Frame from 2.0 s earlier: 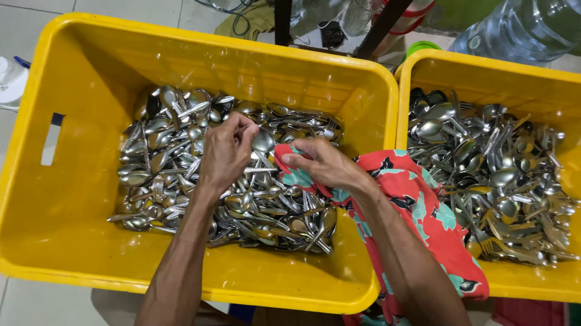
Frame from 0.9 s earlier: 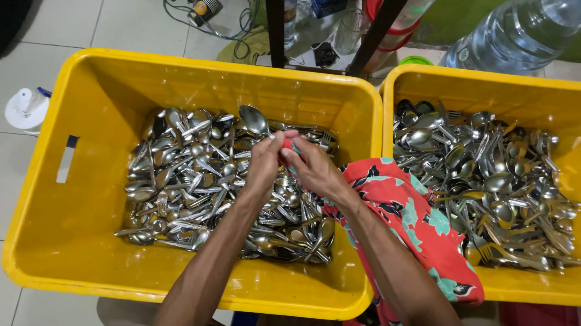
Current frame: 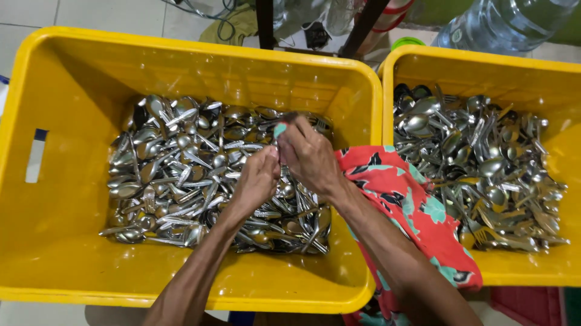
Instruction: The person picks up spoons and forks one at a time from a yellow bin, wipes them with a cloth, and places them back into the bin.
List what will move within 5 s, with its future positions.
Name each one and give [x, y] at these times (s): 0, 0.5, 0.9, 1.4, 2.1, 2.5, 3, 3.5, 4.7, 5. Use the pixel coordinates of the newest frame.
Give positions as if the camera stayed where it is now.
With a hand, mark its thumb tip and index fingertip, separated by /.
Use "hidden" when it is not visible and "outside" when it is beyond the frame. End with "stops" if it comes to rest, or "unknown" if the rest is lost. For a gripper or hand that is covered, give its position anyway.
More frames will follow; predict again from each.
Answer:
red floral cloth: [399, 204] [406, 203] [403, 203] [399, 203] [400, 204] [399, 203] [398, 205] [395, 203] [387, 203] [399, 208]
steel spoon: [276, 149] [283, 149] [277, 146] [271, 145] [272, 142] [272, 144] [276, 153] [255, 136] [288, 144] [280, 141]
left hand: [272, 150]/[279, 168] [277, 152]/[288, 166] [271, 149]/[283, 164] [264, 147]/[278, 159] [268, 147]/[280, 161] [264, 145]/[276, 161] [266, 155]/[271, 174] [256, 142]/[268, 150] [292, 153]/[298, 157] [276, 156]/[291, 158]
right hand: [283, 140]/[286, 136] [301, 134]/[303, 129] [320, 113]/[322, 110] [293, 156]/[278, 119] [305, 125]/[312, 108] [289, 132]/[295, 126] [287, 144]/[292, 141] [299, 129]/[296, 135] [356, 102]/[351, 109] [323, 131]/[320, 117]

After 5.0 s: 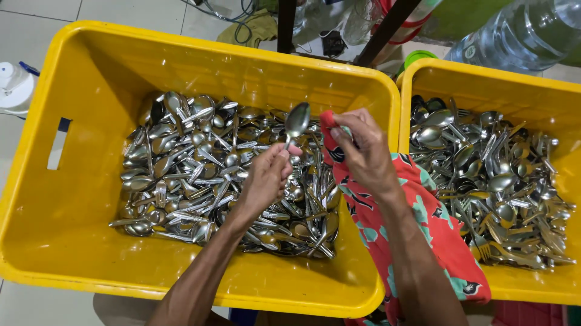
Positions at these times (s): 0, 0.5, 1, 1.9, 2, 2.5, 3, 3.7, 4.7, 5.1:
steel spoon: [289, 140] [298, 151] [296, 151] [290, 147] [293, 152] [280, 134] [287, 137] [290, 148] [281, 181] [296, 172]
left hand: [284, 155]/[299, 158] [292, 155]/[303, 171] [293, 156]/[293, 174] [287, 156]/[292, 166] [290, 161]/[297, 168] [280, 144]/[288, 150] [292, 150]/[285, 135] [279, 117]/[297, 123] [272, 118]/[317, 120] [300, 119]/[300, 92]
right hand: [334, 131]/[331, 118] [313, 132]/[317, 133] [311, 142]/[310, 137] [306, 141]/[302, 134] [318, 121]/[316, 116] [339, 104]/[339, 104] [319, 141]/[313, 133] [295, 153]/[305, 169] [293, 144]/[302, 146] [317, 122]/[310, 121]

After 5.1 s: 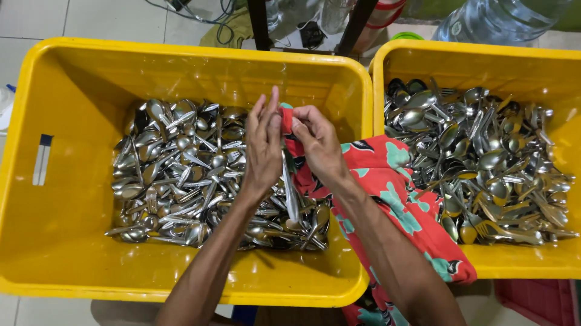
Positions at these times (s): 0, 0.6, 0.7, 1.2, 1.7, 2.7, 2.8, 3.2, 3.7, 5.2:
red floral cloth: [389, 199] [388, 197] [389, 197] [391, 199] [390, 201] [385, 203] [382, 203] [387, 199] [389, 198] [381, 217]
steel spoon: [284, 170] [530, 66] [533, 131] stops
steel fork: hidden hidden hidden hidden [258, 147] [266, 153] [262, 152] [270, 151] [260, 141] [358, 113]
left hand: [274, 117]/[274, 90] [326, 77]/[327, 59] [269, 121]/[268, 114] [244, 167]/[243, 166] [253, 156]/[262, 167] [259, 160]/[271, 165] [255, 157]/[264, 163] [265, 160]/[273, 167] [261, 150]/[269, 152] [307, 167]/[317, 167]
right hand: [294, 119]/[287, 118] [290, 123]/[284, 121] [298, 114]/[290, 112] [320, 102]/[303, 98] [289, 126]/[287, 113] [311, 112]/[312, 106] [302, 118]/[301, 113] [284, 133]/[282, 129] [303, 125]/[296, 126] [398, 86]/[388, 103]

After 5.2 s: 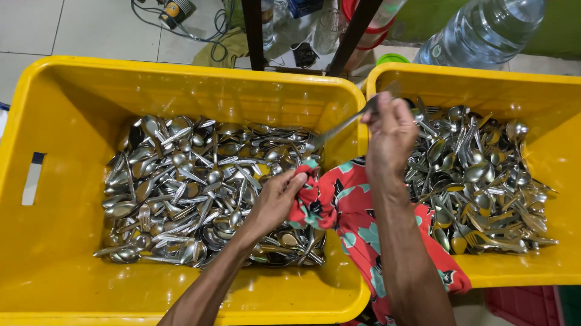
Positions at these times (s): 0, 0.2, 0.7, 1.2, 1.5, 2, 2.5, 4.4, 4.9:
red floral cloth: [374, 222] [383, 225] [380, 207] [371, 224] [376, 221] [380, 211] stops
steel fork: [350, 122] [345, 158] [312, 239] [333, 140] [306, 153] [257, 154] [241, 151] hidden hidden
left hand: [301, 174]/[311, 174] [286, 163]/[302, 171] [281, 155]/[294, 152] [305, 173]/[315, 177] [301, 165]/[312, 179] [252, 146]/[263, 153] [222, 139]/[239, 139] unknown
right hand: [386, 96]/[378, 112] [330, 144]/[325, 143] [310, 239]/[306, 226] [350, 110]/[349, 125] [318, 121]/[318, 135] [275, 185]/[267, 178] [283, 156]/[279, 155] [296, 127]/[298, 121] [291, 127]/[293, 126]

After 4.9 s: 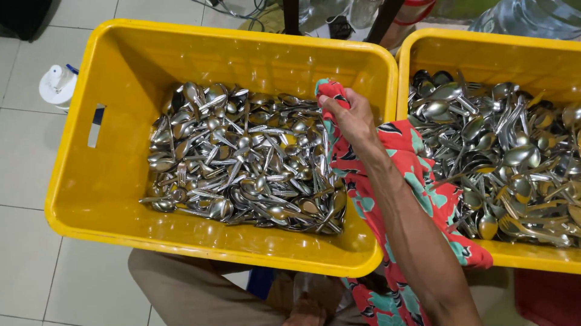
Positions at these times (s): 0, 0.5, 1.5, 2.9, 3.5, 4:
red floral cloth: [404, 195] [401, 195] [413, 187] [394, 183] [398, 180] [400, 183]
right hand: [322, 100]/[324, 99] [329, 94]/[325, 93] [329, 90]/[323, 95] [321, 100]/[314, 104] [312, 120]/[317, 117] [344, 93]/[338, 91]

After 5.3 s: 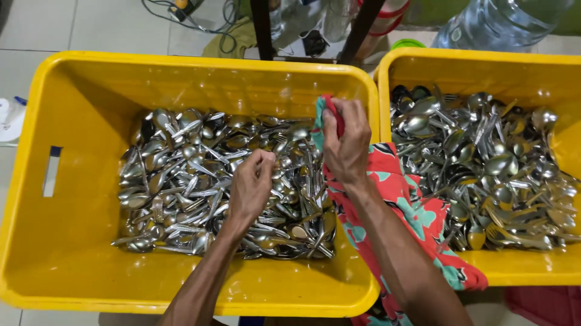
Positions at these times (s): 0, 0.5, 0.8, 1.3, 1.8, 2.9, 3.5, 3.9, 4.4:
red floral cloth: [401, 206] [401, 209] [401, 205] [393, 207] [394, 207] [394, 212] [380, 224] [392, 213] [391, 205]
steel spoon: [280, 151] [279, 159] [278, 156] [278, 138] [288, 156] [307, 163] [309, 160] [268, 150] [269, 152]
left hand: [271, 156]/[277, 168] [280, 163]/[281, 168] [278, 162]/[281, 167] [278, 156]/[283, 164] [284, 156]/[286, 159] [283, 159]/[299, 166] [290, 156]/[303, 160] [269, 147]/[278, 148] [252, 137]/[269, 137]
right hand: [327, 110]/[328, 101] [296, 140]/[288, 133] [313, 129]/[305, 121] [309, 135]/[295, 136] [292, 153]/[286, 145] [309, 183]/[301, 173] [320, 141]/[318, 148] [282, 160]/[278, 142] [299, 135]/[294, 125]

